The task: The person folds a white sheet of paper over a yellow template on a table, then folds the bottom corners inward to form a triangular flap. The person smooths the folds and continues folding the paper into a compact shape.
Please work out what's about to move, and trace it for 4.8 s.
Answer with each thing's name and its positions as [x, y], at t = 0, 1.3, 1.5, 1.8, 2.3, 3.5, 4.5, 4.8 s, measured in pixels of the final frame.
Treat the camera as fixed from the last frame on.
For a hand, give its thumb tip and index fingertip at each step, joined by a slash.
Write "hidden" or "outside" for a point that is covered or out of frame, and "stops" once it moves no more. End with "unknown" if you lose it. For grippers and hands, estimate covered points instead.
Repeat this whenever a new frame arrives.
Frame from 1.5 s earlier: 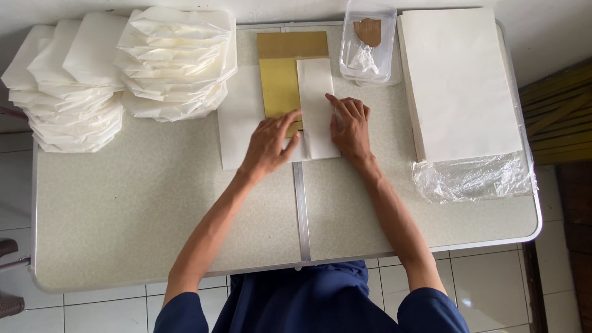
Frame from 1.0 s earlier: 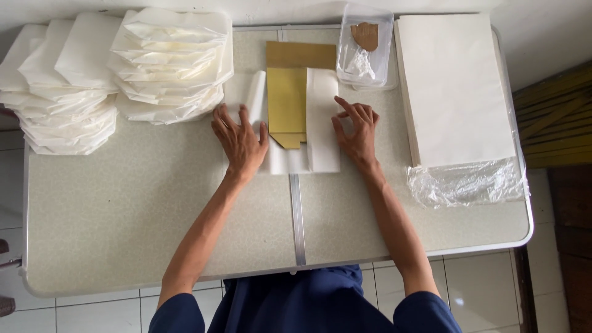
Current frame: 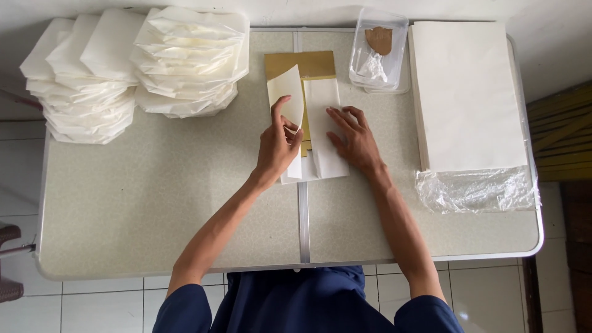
left hand: [298, 134]/[286, 99] [282, 89]/[269, 63] [281, 89]/[272, 62] [281, 92]/[278, 62] [289, 101]/[291, 68] [313, 112]/[305, 84] [322, 161]/[323, 128] [322, 160]/[325, 131]
right hand: [328, 133]/[326, 110] [325, 135]/[319, 112] [326, 134]/[322, 107] [324, 135]/[326, 103] [324, 134]/[327, 103] [323, 134]/[325, 103] [325, 126]/[327, 95] [307, 120]/[321, 78]

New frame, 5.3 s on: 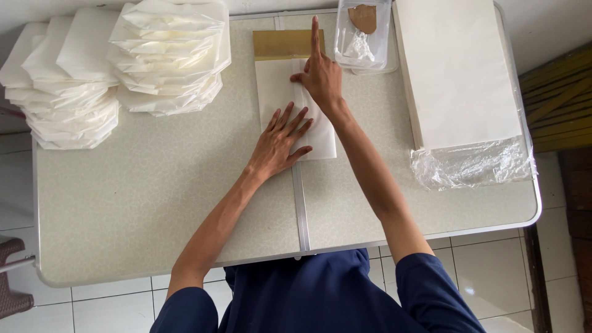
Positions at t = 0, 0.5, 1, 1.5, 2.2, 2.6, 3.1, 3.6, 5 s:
left hand: [312, 148]/[312, 118] [308, 152]/[308, 145] [296, 148]/[301, 148] [300, 142]/[302, 116] [261, 111]/[271, 108] [268, 112]/[277, 110] [289, 125]/[284, 100] [286, 141]/[289, 142] [285, 120]/[287, 95]
right hand: [289, 78]/[318, 22] [295, 69]/[321, 22] [290, 82]/[311, 40] [296, 84]/[307, 43] [305, 72]/[291, 61] [306, 78]/[291, 67] [277, 95]/[270, 70] [277, 98]/[274, 67] [291, 88]/[281, 57]

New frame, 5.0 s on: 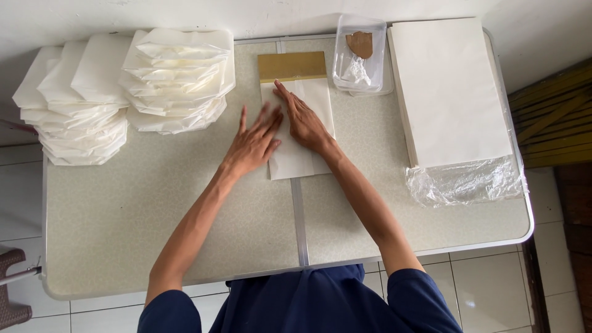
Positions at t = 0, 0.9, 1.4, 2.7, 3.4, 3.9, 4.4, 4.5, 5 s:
yellow cardboard template: [292, 67] [292, 67] [292, 67] [287, 64] [277, 66] [278, 67] [279, 67] [282, 68] [287, 64]
left hand: [282, 139]/[284, 115] [284, 178]/[277, 132] [270, 189]/[274, 165] [308, 105]/[310, 80] [317, 105]/[318, 78] [317, 105]/[318, 78] [317, 107]/[319, 80] [318, 106]/[323, 83] [295, 135]/[287, 105]
right hand: [288, 109]/[278, 80] [292, 106]/[278, 79] [288, 109]/[280, 76] [312, 80]/[326, 53] [328, 77]/[324, 51] [323, 116]/[339, 84] [305, 172]/[313, 136] [300, 180]/[308, 146] [307, 156]/[316, 116]

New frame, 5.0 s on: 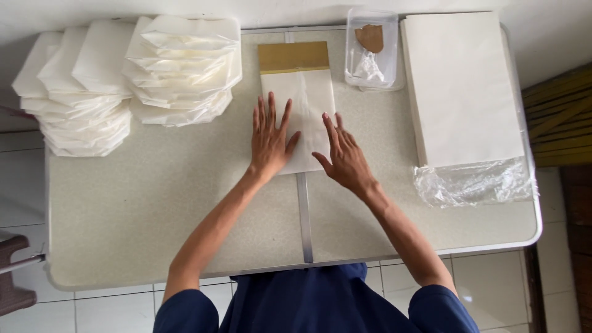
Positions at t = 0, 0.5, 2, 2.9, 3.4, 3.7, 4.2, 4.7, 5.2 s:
yellow cardboard template: [293, 57] [295, 61] [298, 65] [303, 68] [304, 77] stops
left hand: [299, 131]/[292, 100] [289, 132]/[289, 110] [301, 151]/[309, 135] [293, 137]/[289, 107] [303, 141]/[304, 119] [308, 140]/[306, 123] [313, 141]/[315, 134] [308, 126]/[312, 126] [305, 140]/[322, 135]
right hand: [312, 154]/[322, 113] [303, 181]/[305, 133] [330, 147]/[336, 109] [347, 144]/[340, 107] [316, 149]/[311, 126] [314, 149]/[310, 122] [310, 157]/[317, 119] stops

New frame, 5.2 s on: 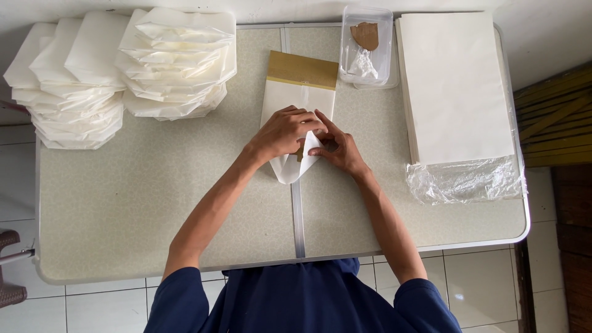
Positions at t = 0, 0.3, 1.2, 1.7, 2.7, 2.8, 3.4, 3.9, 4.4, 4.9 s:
yellow cardboard template: [302, 70] [302, 69] [302, 66] [301, 70] [306, 69] [305, 68] [291, 61] [294, 59] stops
left hand: [302, 136]/[319, 131] [317, 136]/[323, 141] [306, 123]/[317, 88] [296, 137]/[294, 130] [292, 126]/[296, 119] [291, 126]/[296, 118] [281, 118]/[281, 110] [295, 131]/[296, 126] [289, 125]/[299, 111] [285, 124]/[298, 112]
right hand: [308, 155]/[318, 112] [309, 156]/[320, 110] [313, 145]/[322, 109] [316, 137]/[323, 108] [309, 130]/[316, 102] [309, 132]/[319, 101] [296, 164]/[304, 112] [298, 159]/[313, 108] [298, 166]/[294, 149] [296, 165]/[287, 165]

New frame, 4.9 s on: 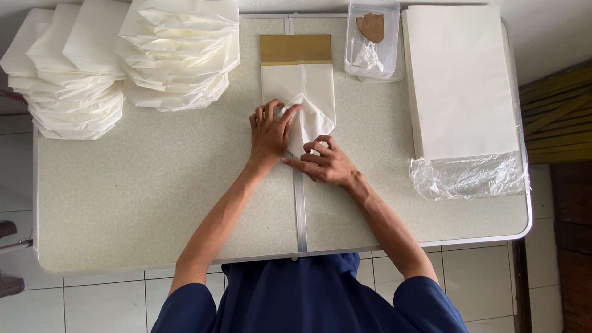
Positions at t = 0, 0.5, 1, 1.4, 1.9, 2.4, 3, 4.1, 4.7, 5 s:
left hand: [288, 119]/[301, 107] [297, 119]/[302, 103] [306, 106]/[298, 86] [309, 113]/[298, 115] [312, 147]/[299, 113] [302, 138]/[300, 113] [314, 165]/[300, 113] [305, 91]/[300, 89] [309, 125]/[303, 111] [311, 131]/[299, 106]
right hand: [298, 161]/[289, 161] [298, 163]/[286, 163] [302, 154]/[294, 145] [324, 127]/[323, 102] [322, 127]/[322, 101] [322, 126]/[324, 101] [324, 127]/[325, 101] [324, 125]/[316, 106] [321, 127]/[321, 96] [310, 115]/[316, 83]

